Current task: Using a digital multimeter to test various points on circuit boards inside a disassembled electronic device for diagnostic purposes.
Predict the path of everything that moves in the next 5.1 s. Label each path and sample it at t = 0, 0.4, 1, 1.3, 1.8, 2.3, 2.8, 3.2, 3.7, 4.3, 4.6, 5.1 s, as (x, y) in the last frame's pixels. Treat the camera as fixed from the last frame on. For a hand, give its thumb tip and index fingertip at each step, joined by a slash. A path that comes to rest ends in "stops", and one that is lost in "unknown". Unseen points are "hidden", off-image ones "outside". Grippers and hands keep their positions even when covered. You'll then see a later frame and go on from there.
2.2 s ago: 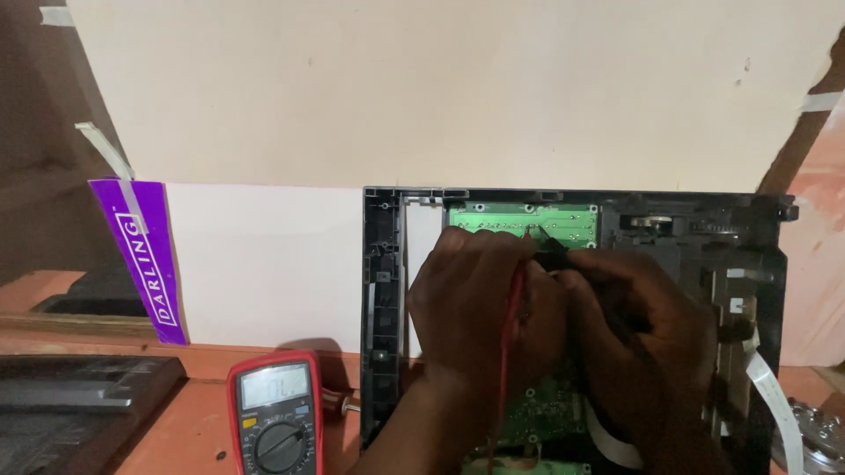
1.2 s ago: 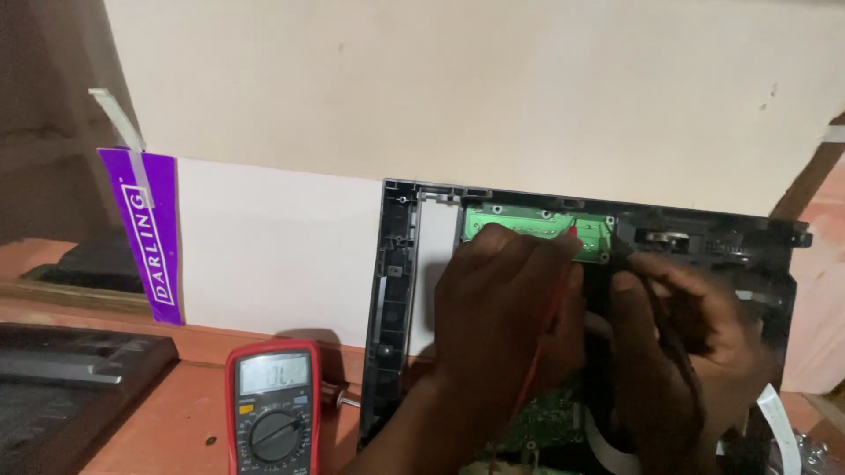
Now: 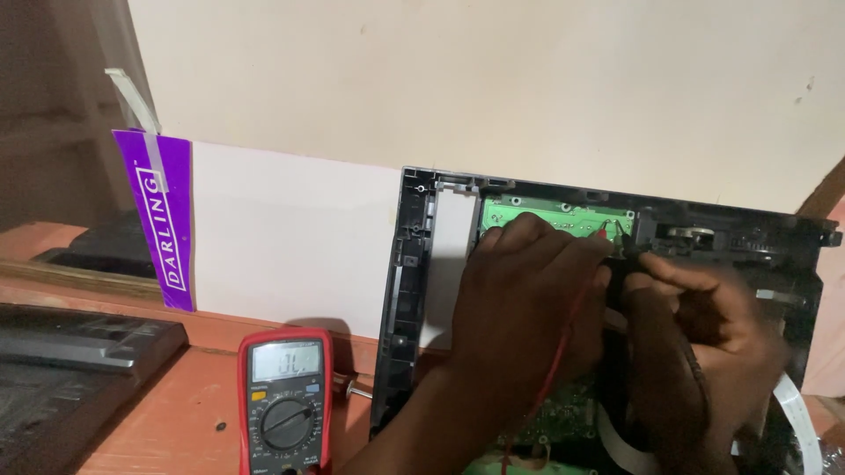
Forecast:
red multimeter probe with lead: (593, 264) (593, 264) (596, 267) (596, 267) (590, 290) (585, 293) stops
black multimeter probe with lead: (635, 261) (635, 262) (647, 267) (645, 266) (636, 275) (626, 274) stops
left hand: (601, 271)/(607, 260) (596, 274)/(609, 251) (600, 271)/(606, 259) (599, 276)/(609, 258) (582, 291)/(593, 291) (590, 281)/(595, 292) (591, 279)/(594, 288) (595, 281)/(603, 280) (598, 283)/(604, 279) (597, 284)/(600, 284) (595, 282)/(602, 279) (593, 284)/(597, 286)
right hand: (645, 278)/(651, 262) (644, 279)/(650, 269) (659, 276)/(671, 271) (657, 276)/(664, 270) (654, 287)/(659, 279) (643, 285)/(649, 282) (639, 288)/(644, 279) (639, 290)/(643, 282) (635, 286)/(642, 283) stops

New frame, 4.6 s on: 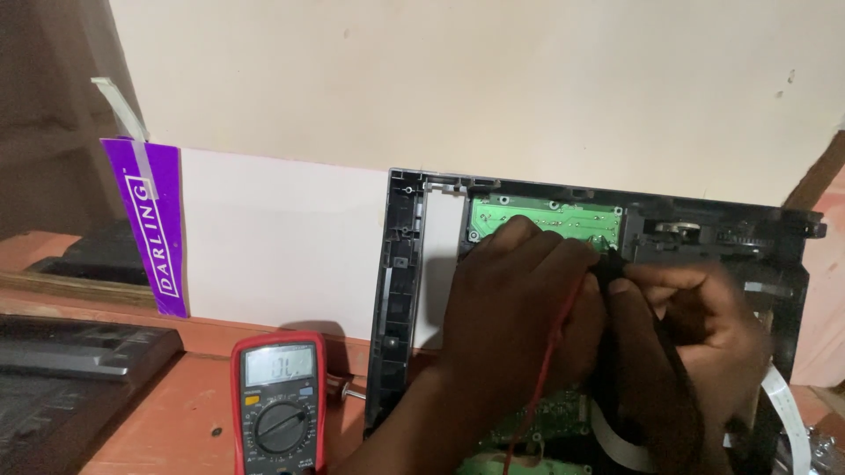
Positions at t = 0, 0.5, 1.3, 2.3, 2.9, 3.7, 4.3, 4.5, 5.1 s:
red multimeter probe with lead: (574, 290) (574, 290) (574, 290) (575, 286) (575, 285) (577, 288) (561, 270) stops
left hand: (586, 276)/(593, 273) (583, 278)/(588, 280) (583, 275)/(591, 274) (586, 275)/(583, 283) (583, 280)/(589, 276) (580, 277)/(586, 281) (552, 263)/(556, 284) (564, 263)/(562, 282) (563, 263)/(569, 272)
right hand: (626, 283)/(631, 277) (624, 282)/(632, 276) (624, 281)/(633, 274) (628, 282)/(630, 278) (629, 281)/(630, 275) (628, 280)/(632, 273) (617, 284)/(625, 253) (620, 281)/(625, 259) (614, 282)/(619, 259)

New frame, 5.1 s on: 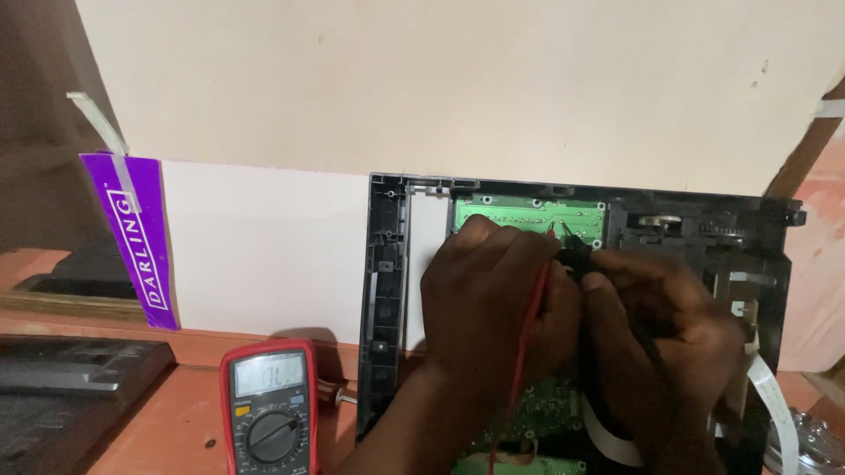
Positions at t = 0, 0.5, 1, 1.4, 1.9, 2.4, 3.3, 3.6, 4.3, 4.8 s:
red multimeter probe with lead: (543, 272) (565, 269) (543, 255) (539, 259) stops
left hand: (544, 264)/(550, 274) (574, 274)/(580, 249) (544, 279)/(555, 239) (539, 290)/(549, 253) (546, 289)/(551, 253) (546, 290)/(553, 257) (540, 290)/(551, 253) (539, 290)/(549, 255) (541, 293)/(552, 258) (541, 297)/(548, 258)
right hand: (599, 280)/(603, 257) (602, 284)/(601, 257) (583, 286)/(594, 259) (596, 274)/(610, 256) (592, 280)/(604, 263) (586, 281)/(595, 260) (603, 273)/(602, 250) (604, 273)/(607, 249) (602, 274)/(606, 248) (596, 279)/(600, 250)

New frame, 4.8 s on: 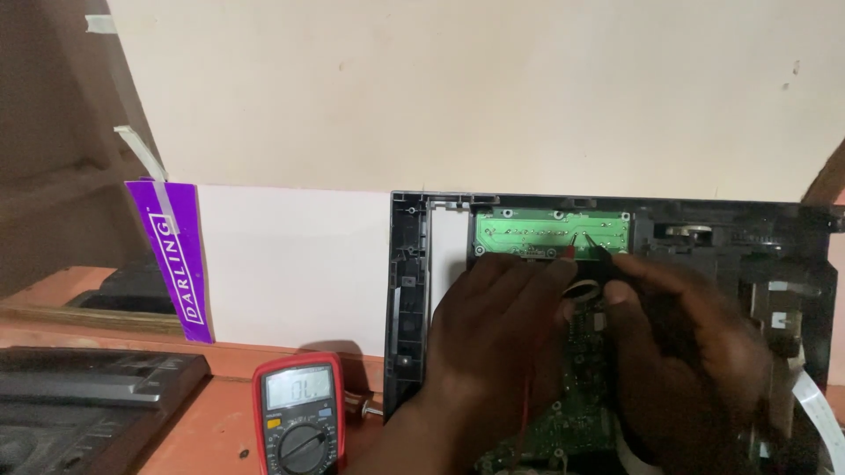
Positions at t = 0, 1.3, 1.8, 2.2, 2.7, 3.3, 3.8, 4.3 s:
red multimeter probe with lead: (562, 272) (561, 271) (560, 272) (562, 270) (561, 270) (548, 269) (530, 276) (532, 275)
black multimeter probe with lead: (610, 267) (608, 267) (608, 267) (609, 267) (610, 267) (600, 265) (582, 268) (583, 268)
left hand: (564, 307)/(570, 268) (564, 303)/(573, 267) (563, 301)/(573, 268) (564, 305)/(574, 266) (565, 304)/(572, 264) (551, 297)/(561, 269) (533, 293)/(541, 275) (535, 295)/(541, 281)
right hand: (621, 288)/(625, 259) (616, 286)/(626, 265) (617, 288)/(626, 263) (619, 284)/(628, 264) (618, 286)/(627, 261) (613, 294)/(621, 269) (594, 297)/(593, 263) (597, 294)/(595, 262)

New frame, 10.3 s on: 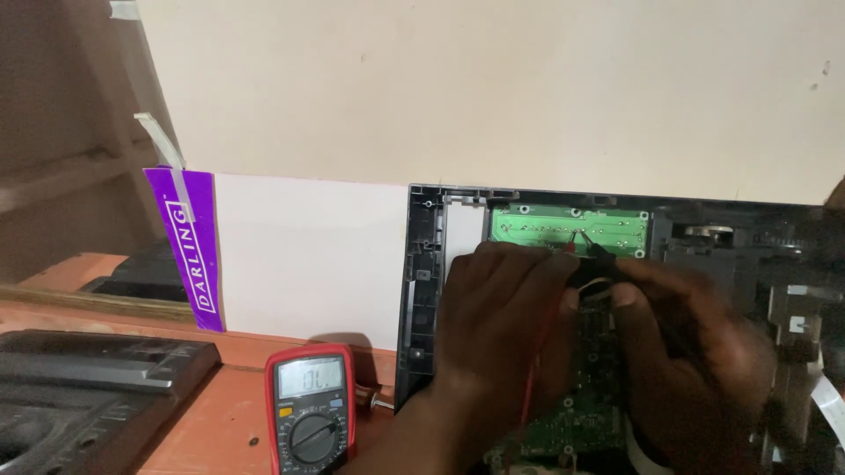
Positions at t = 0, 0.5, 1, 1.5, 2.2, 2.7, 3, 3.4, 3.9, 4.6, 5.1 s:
red multimeter probe with lead: (562, 269) (562, 270) (561, 268) (546, 272) (548, 271) (547, 272) (549, 273) (553, 274) (536, 271) stops
black multimeter probe with lead: (611, 265) (617, 265) (624, 259) (600, 264) (604, 265) (601, 266) (601, 265) (602, 267) (591, 269) stops
left hand: (568, 289)/(578, 266) (571, 289)/(577, 265) (566, 293)/(573, 267) (552, 284)/(557, 268) (550, 283)/(560, 267) (551, 283)/(557, 268) (554, 282)/(562, 268) (555, 289)/(563, 274) (544, 271)/(544, 278) (543, 278)/(543, 273) (538, 272)/(545, 278)
right hand: (628, 291)/(633, 269) (636, 289)/(638, 265) (638, 287)/(661, 274) (615, 295)/(625, 268) (620, 295)/(629, 271) (617, 297)/(630, 272) (619, 297)/(630, 270) (618, 297)/(626, 267) (605, 303)/(603, 267) stops

